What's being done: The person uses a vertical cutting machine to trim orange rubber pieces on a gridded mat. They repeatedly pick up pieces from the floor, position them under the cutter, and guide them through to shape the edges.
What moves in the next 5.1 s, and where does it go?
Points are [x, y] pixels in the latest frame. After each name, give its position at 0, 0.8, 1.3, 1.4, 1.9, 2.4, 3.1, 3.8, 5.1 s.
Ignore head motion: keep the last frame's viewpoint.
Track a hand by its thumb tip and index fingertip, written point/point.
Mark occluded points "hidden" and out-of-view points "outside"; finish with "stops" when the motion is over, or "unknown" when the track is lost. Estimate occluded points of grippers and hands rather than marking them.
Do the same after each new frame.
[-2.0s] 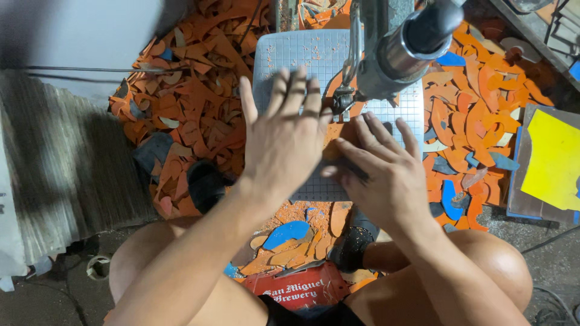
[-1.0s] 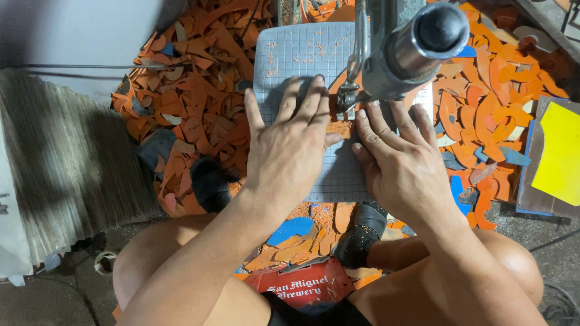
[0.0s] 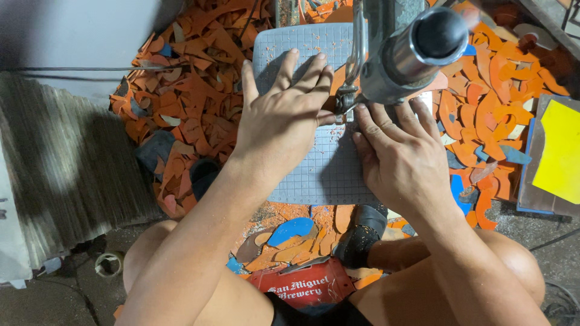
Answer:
curved orange rubber piece: [364, 96] [339, 59] hidden hidden hidden hidden hidden hidden hidden
curved orange rubber piece: hidden hidden hidden hidden hidden [285, 242] [293, 248] [308, 260] [367, 135]
left hand: [329, 111]/[326, 73] [316, 72]/[327, 40] [226, 97]/[222, 96] [233, 146]/[226, 149] [249, 227]/[236, 224] [281, 230]/[289, 214] [273, 181]/[256, 182] [282, 248]/[287, 244] [333, 181]/[326, 147]
right hand: [359, 135]/[360, 107] [378, 113]/[376, 98] [414, 152]/[419, 143] [383, 191]/[386, 184] [335, 254]/[337, 251] [343, 252]/[341, 248] [346, 256]/[341, 247] [467, 204]/[464, 169] [418, 156]/[404, 127]

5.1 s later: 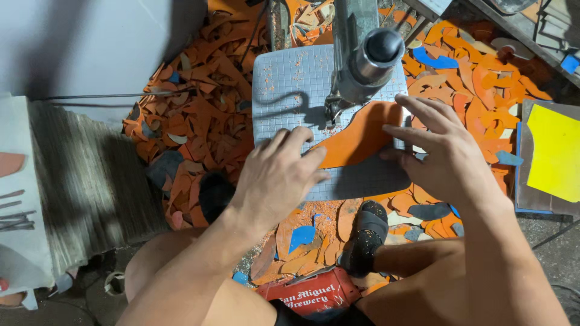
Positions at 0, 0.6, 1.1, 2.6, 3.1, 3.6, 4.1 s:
left hand: [328, 181]/[320, 152] [325, 163]/[317, 151] [312, 157]/[312, 152] [304, 111]/[291, 88] [309, 88]/[296, 66] [349, 166]/[315, 122] [342, 146]/[314, 106]
right hand: [402, 156]/[386, 130] [399, 143]/[384, 120] [386, 142]/[381, 117] [355, 151]/[373, 134] [343, 152]/[365, 131] [382, 169]/[375, 146] [373, 174]/[367, 153]

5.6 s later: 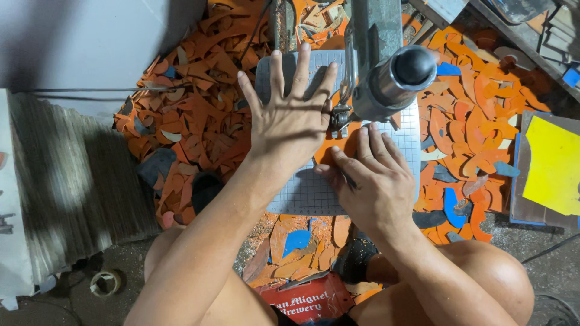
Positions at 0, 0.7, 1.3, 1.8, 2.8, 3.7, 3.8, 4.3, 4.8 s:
curved orange rubber piece: [343, 145] [338, 142] [340, 138] [341, 127] [335, 101] [485, 81] [489, 113] hidden hidden
left hand: [323, 113]/[332, 65] [324, 130]/[315, 108] [335, 146]/[325, 121] [334, 135]/[325, 119] [335, 124]/[335, 96] [257, 67]/[248, 69] [237, 87]/[233, 99] [274, 231]/[267, 231] [293, 260]/[318, 250]
right hand: [327, 166]/[336, 145] [341, 171]/[345, 136] [353, 155]/[355, 120] [350, 149]/[356, 117] [350, 142]/[358, 117] [490, 122]/[498, 112] [499, 146]/[507, 137] [497, 195]/[507, 187] [494, 213]/[504, 201]

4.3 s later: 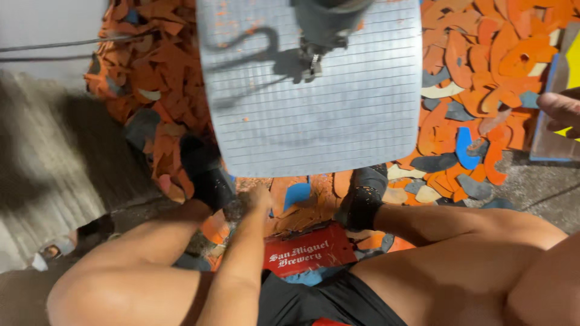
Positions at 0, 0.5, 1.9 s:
left hand: [272, 192]/[265, 193] [294, 219]/[318, 207] [320, 241]/[328, 238]
right hand: [512, 133]/[525, 123] [507, 155]/[519, 139] [427, 184]/[428, 168]

